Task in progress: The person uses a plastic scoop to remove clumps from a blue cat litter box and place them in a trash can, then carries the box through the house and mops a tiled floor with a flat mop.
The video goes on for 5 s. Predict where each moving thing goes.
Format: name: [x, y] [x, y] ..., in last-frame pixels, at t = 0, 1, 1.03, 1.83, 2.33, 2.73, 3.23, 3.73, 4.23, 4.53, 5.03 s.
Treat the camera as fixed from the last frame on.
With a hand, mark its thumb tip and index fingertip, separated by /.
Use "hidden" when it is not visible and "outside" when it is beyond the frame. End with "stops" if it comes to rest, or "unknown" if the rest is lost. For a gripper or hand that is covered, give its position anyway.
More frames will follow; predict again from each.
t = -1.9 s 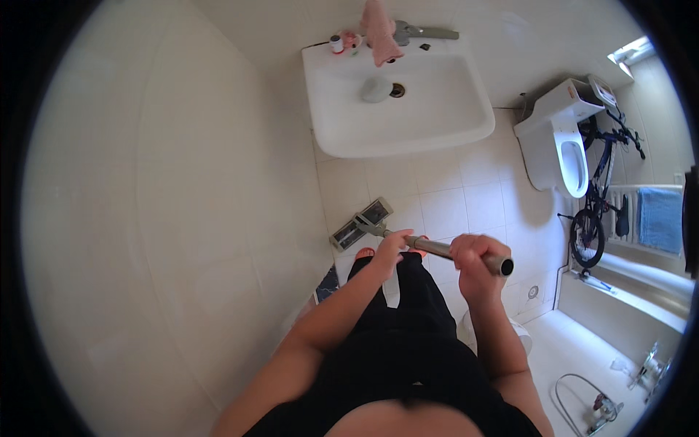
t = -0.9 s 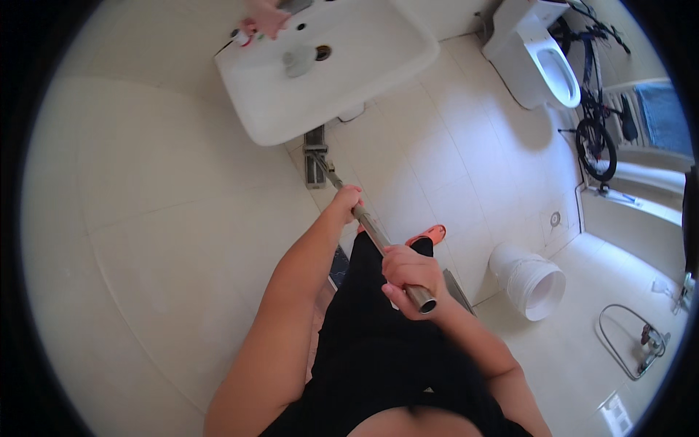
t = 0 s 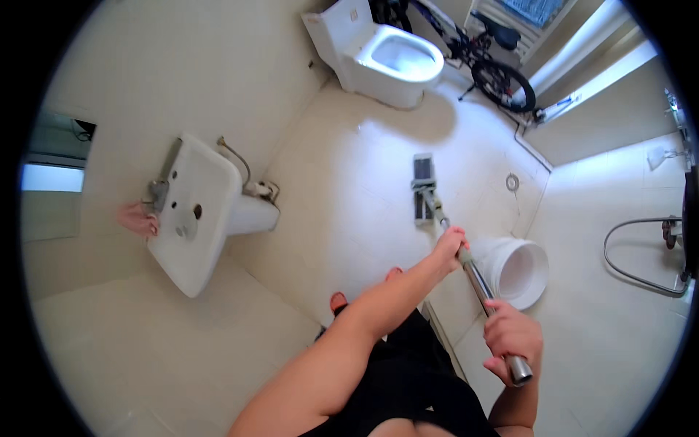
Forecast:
flat mop with metal handle: [464, 256] [347, 136] [349, 133] [491, 227] [474, 252] [361, 265] [469, 268] [503, 198] [531, 181] [458, 231] [312, 256]
left hand: [459, 239]/[458, 229] [348, 149]/[331, 145] [349, 147]/[334, 142] [481, 230]/[474, 213] [460, 241]/[447, 222] [349, 248]/[345, 252] [450, 255]/[446, 257] [495, 205]/[493, 205] [512, 198]/[510, 196] [434, 236]/[432, 235] [303, 252]/[303, 250]
right hand: [472, 350]/[493, 343] [364, 150]/[373, 142] [365, 146]/[374, 140] [507, 265]/[515, 268] [512, 340]/[518, 343] [400, 318]/[411, 312] [502, 335]/[514, 331] [506, 225]/[516, 222] [555, 185]/[557, 196] [464, 210]/[448, 229] [312, 236]/[297, 234]

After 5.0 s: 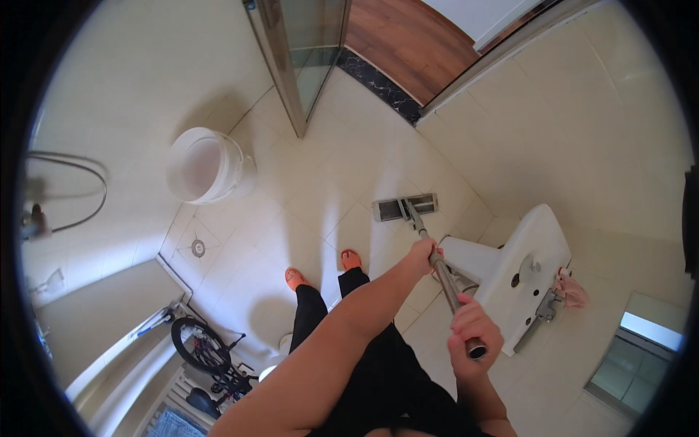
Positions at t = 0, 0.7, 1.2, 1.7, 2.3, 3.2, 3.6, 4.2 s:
flat mop with metal handle: [437, 260] [352, 179] [219, 264] [224, 265] [230, 266] [251, 241] [265, 232] [250, 233]
white plastic bucket: [209, 166] [209, 166] [209, 166] [209, 166] [224, 155] [473, 198] [505, 221] [501, 214]
left hand: [436, 242]/[435, 244] [367, 164]/[367, 170] [250, 236]/[249, 241] [214, 303]/[227, 297] [211, 324]/[227, 315] [191, 274]/[188, 280] [201, 256]/[195, 262] [271, 215]/[274, 218]
right hand: [453, 334]/[465, 336] [356, 280]/[379, 266] [171, 361]/[176, 339] [218, 181]/[241, 179] [248, 177]/[251, 173] [452, 230]/[448, 228] [493, 240]/[490, 235] [442, 197]/[434, 184]

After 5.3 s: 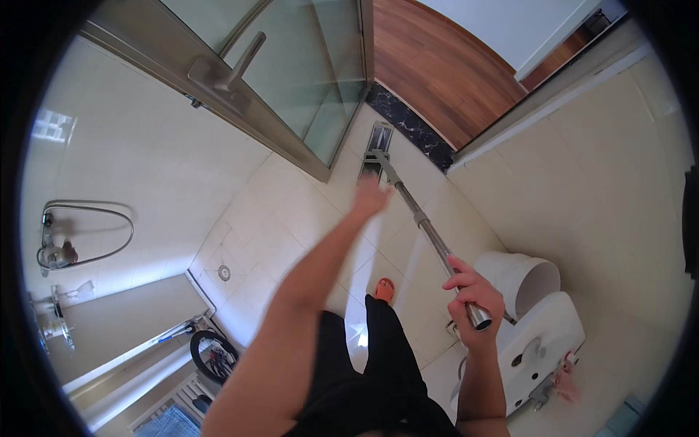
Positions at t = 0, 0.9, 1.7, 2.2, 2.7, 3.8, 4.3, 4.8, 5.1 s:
flat mop with metal handle: [422, 220] [396, 223] [295, 263] [251, 327] [277, 331] [235, 328] [195, 304] [249, 351] [296, 386]
metal-framed frosted glass door: [268, 71] [244, 75] [174, 117] stops
left hand: [377, 182]/[364, 169] [347, 211]/[349, 214] [317, 253]/[320, 258] [269, 316]/[271, 323] [285, 304]/[291, 308] [252, 302]/[259, 307] [209, 276]/[210, 278] [262, 326]/[266, 323] [315, 377]/[314, 373]
right hand: [450, 304]/[460, 303] [408, 292]/[419, 251] [316, 340]/[314, 291] [279, 385]/[269, 349] [311, 410]/[305, 365] [219, 382]/[229, 361] [161, 332]/[169, 313] [176, 348]/[195, 352] [266, 392]/[276, 394]

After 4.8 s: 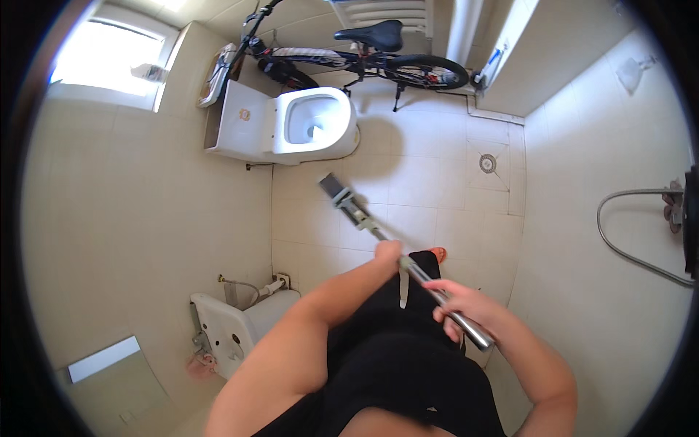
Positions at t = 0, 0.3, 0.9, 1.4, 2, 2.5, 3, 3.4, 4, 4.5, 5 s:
flat mop with metal handle: [406, 263] [349, 228] [454, 262] [490, 240] [508, 236] [497, 246] [518, 274] [528, 256] [500, 253] [438, 291] [475, 244]
left hand: [420, 243]/[419, 245] [344, 218]/[348, 221] [457, 244]/[450, 241] [470, 238]/[474, 234] [507, 227]/[499, 218] [488, 244]/[482, 241] [514, 271]/[511, 271] [522, 259]/[520, 257] [497, 245]/[494, 245] [443, 274]/[440, 271] [476, 235]/[471, 234]
right hand: [460, 307]/[446, 284] [360, 255]/[353, 247] [469, 309]/[470, 302] [502, 286]/[505, 282] [507, 282]/[514, 267] [495, 281]/[499, 273] [520, 334]/[529, 315] [518, 285]/[531, 284] [504, 314]/[508, 313] [419, 352]/[434, 348] [448, 295]/[460, 292]

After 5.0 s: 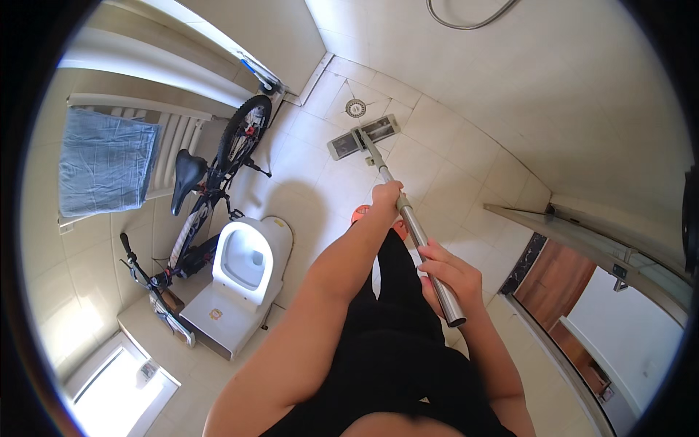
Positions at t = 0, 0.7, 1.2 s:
flat mop with metal handle: [402, 202] [378, 161] [494, 281]
left hand: [401, 183]/[398, 186] [386, 141]/[385, 148] [465, 225]/[464, 233]
right hand: [428, 276]/[429, 267] [389, 234]/[390, 224] [559, 385]/[552, 391]

